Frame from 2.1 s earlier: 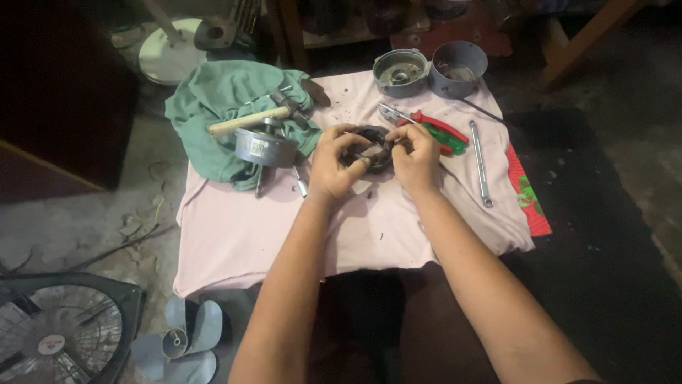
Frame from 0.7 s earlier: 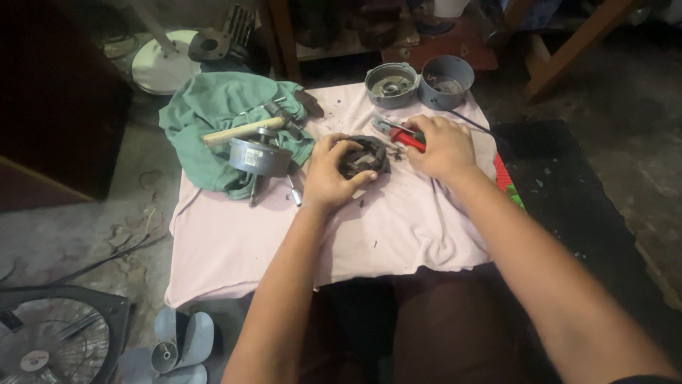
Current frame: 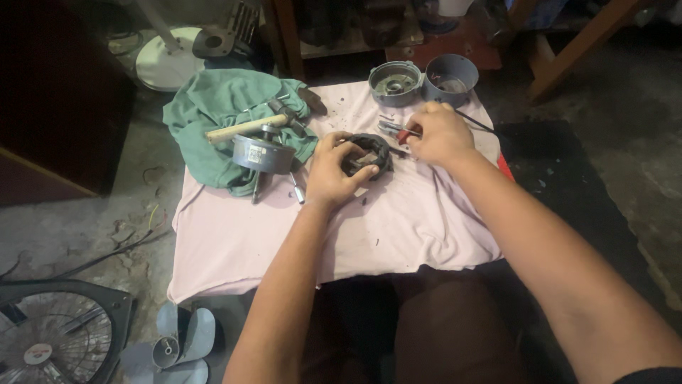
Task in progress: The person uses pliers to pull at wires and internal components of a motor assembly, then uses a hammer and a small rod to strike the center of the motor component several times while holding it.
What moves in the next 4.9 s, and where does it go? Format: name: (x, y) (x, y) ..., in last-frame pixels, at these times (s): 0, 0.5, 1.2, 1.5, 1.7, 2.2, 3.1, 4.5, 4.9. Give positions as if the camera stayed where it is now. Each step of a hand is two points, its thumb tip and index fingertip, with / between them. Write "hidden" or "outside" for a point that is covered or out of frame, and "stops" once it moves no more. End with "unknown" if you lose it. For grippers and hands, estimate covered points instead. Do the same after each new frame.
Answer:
red-handled pliers: (405, 133) (410, 136) (408, 137) (408, 137) (408, 137) (406, 136) (421, 123) (418, 126) (414, 127)
green-handled screwdriver: (416, 132) (420, 137) (452, 143) (452, 143) (452, 143) (449, 119) (419, 113) stops
left hand: (374, 173)/(360, 157) (375, 175)/(362, 158) (375, 169)/(341, 127) (375, 170)/(348, 132) (375, 170)/(349, 133) (374, 169)/(349, 132) (370, 167)/(355, 138) (376, 175)/(335, 125) (376, 175)/(339, 127)
right hand: (410, 142)/(411, 132) (403, 146)/(405, 130) (397, 131)/(400, 132) (391, 130)/(389, 125) (391, 128)/(393, 126) (391, 118)/(393, 106) (416, 143)/(437, 107) (419, 146)/(411, 131) (420, 148)/(407, 129)

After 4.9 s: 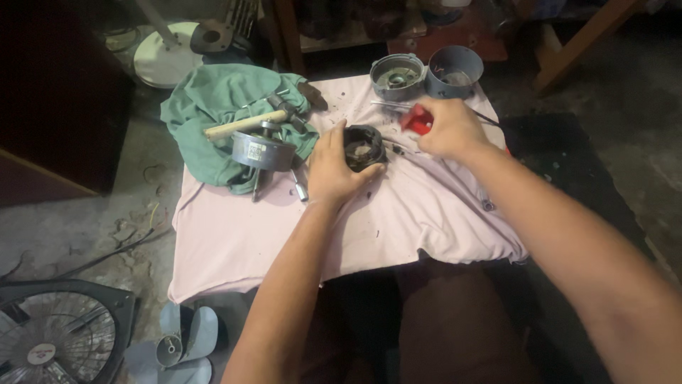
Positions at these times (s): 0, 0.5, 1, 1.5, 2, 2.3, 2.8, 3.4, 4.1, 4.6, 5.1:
dark round motor stator: (361, 147) (363, 141) (345, 137) (344, 136) (344, 136) (354, 136) (362, 147) stops
red-handled pliers: (417, 119) (422, 126) (422, 132) (409, 125) (375, 138) (396, 114) (424, 118) (414, 126) (418, 125) (420, 121) (410, 129)
left hand: (379, 170)/(340, 121) (382, 166)/(365, 147) (325, 123)/(338, 127) (358, 141)/(345, 125) (358, 144)/(344, 127) (365, 156)/(352, 132) (374, 169)/(363, 133) (382, 161)/(351, 121) stops
right hand: (423, 142)/(409, 122) (428, 142)/(428, 122) (425, 155)/(429, 129) (395, 144)/(402, 124) (372, 165)/(371, 156) (392, 136)/(397, 109) (433, 140)/(427, 111) (423, 148)/(421, 124) (424, 148)/(416, 123) (427, 144)/(416, 124) (428, 146)/(423, 126)

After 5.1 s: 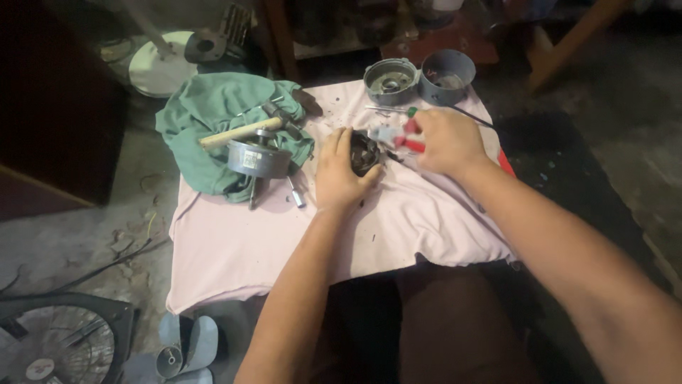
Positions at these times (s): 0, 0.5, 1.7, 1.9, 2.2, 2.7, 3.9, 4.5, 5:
red-handled pliers: (406, 137) (415, 123) (416, 125) (427, 120) (421, 124) (415, 128) (405, 142) (389, 136) (388, 141)
left hand: (378, 170)/(347, 129) (378, 171)/(348, 131) (378, 169)/(353, 130) (378, 167)/(368, 142) (374, 157)/(363, 153) (369, 146)/(366, 140) (362, 148)/(367, 145) (361, 135)/(359, 136) (357, 127)/(351, 127)
right hand: (424, 154)/(418, 134) (424, 143)/(425, 121) (430, 152)/(425, 124) (421, 144)/(435, 125) (414, 148)/(425, 122) (410, 149)/(420, 124) (391, 154)/(410, 135) (376, 158)/(398, 138) (375, 161)/(398, 142)

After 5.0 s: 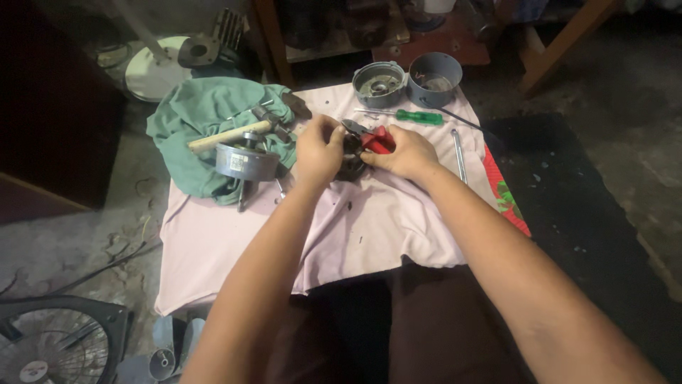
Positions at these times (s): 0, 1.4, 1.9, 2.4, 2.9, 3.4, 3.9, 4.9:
red-handled pliers: (375, 140) (394, 128) (413, 115) (423, 97) (413, 110) (392, 147) (400, 116) (396, 127)
left hand: (343, 127)/(337, 127) (364, 174)/(319, 125) (362, 174)/(318, 129) stops
right hand: (362, 161)/(386, 140) (391, 152)/(387, 127) (404, 129)/(403, 104) (412, 121)/(414, 90) (400, 130)/(404, 97) (421, 160)/(412, 139) (404, 139)/(405, 104) (424, 144)/(413, 118)

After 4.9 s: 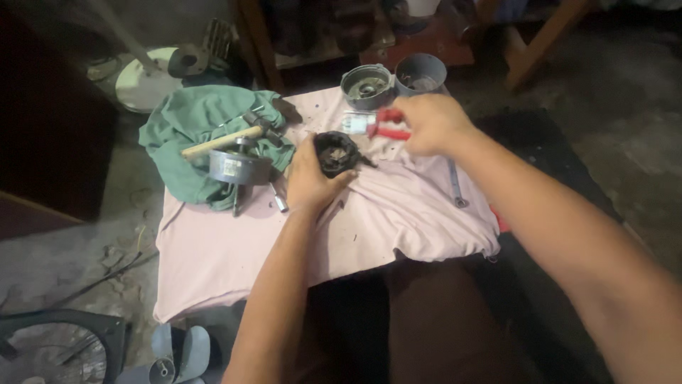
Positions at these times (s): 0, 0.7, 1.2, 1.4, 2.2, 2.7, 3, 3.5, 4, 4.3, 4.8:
red-handled pliers: (384, 125) (380, 125) (376, 144) (395, 106) (389, 132) stops
hammer with pale wooden handle: (229, 140) (229, 140) (229, 140) (229, 140) (229, 140) (229, 140) (231, 132) (281, 46) (378, 138) (381, 149) (366, 127)
left hand: (352, 175)/(310, 133) (354, 176)/(313, 135) (354, 175)/(312, 133) (352, 175)/(311, 133) (352, 174)/(310, 130) (297, 120)/(298, 109) (260, 125)/(253, 120) (296, 57)/(288, 51) (342, 106)/(338, 95) (349, 176)/(318, 131) (347, 170)/(318, 131)
right hand: (415, 143)/(403, 119) (412, 145)/(402, 115) (409, 156)/(399, 129) (406, 133)/(411, 103) (391, 155)/(405, 123) (394, 155)/(408, 128) (394, 151)/(410, 123) (372, 113)/(370, 110) (370, 101)/(359, 124) (370, 131)/(373, 149) (360, 115)/(360, 132)

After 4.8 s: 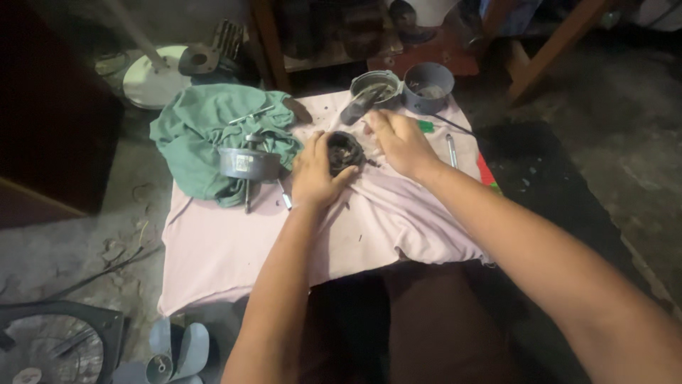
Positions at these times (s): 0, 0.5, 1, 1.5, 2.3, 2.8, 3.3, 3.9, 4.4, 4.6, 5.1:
hammer with pale wooden handle: (378, 128) (372, 148) (378, 142) (395, 138) (399, 132) (392, 129) (381, 142) (384, 150) stops
left hand: (354, 171)/(328, 131) (355, 171)/(330, 142) (355, 171)/(330, 142) (354, 173)/(328, 141) (354, 174)/(330, 146) (355, 175)/(332, 146) (357, 174)/(330, 144) (357, 150)/(349, 147) (346, 140)/(338, 141) (348, 140)/(337, 137) (345, 165)/(359, 124)
right hand: (371, 117)/(368, 134) (376, 127)/(377, 147) (365, 149)/(376, 145) (379, 161)/(383, 140) (386, 153)/(384, 136) (387, 146)/(389, 135) (379, 164)/(384, 150) (374, 164)/(377, 155) stops

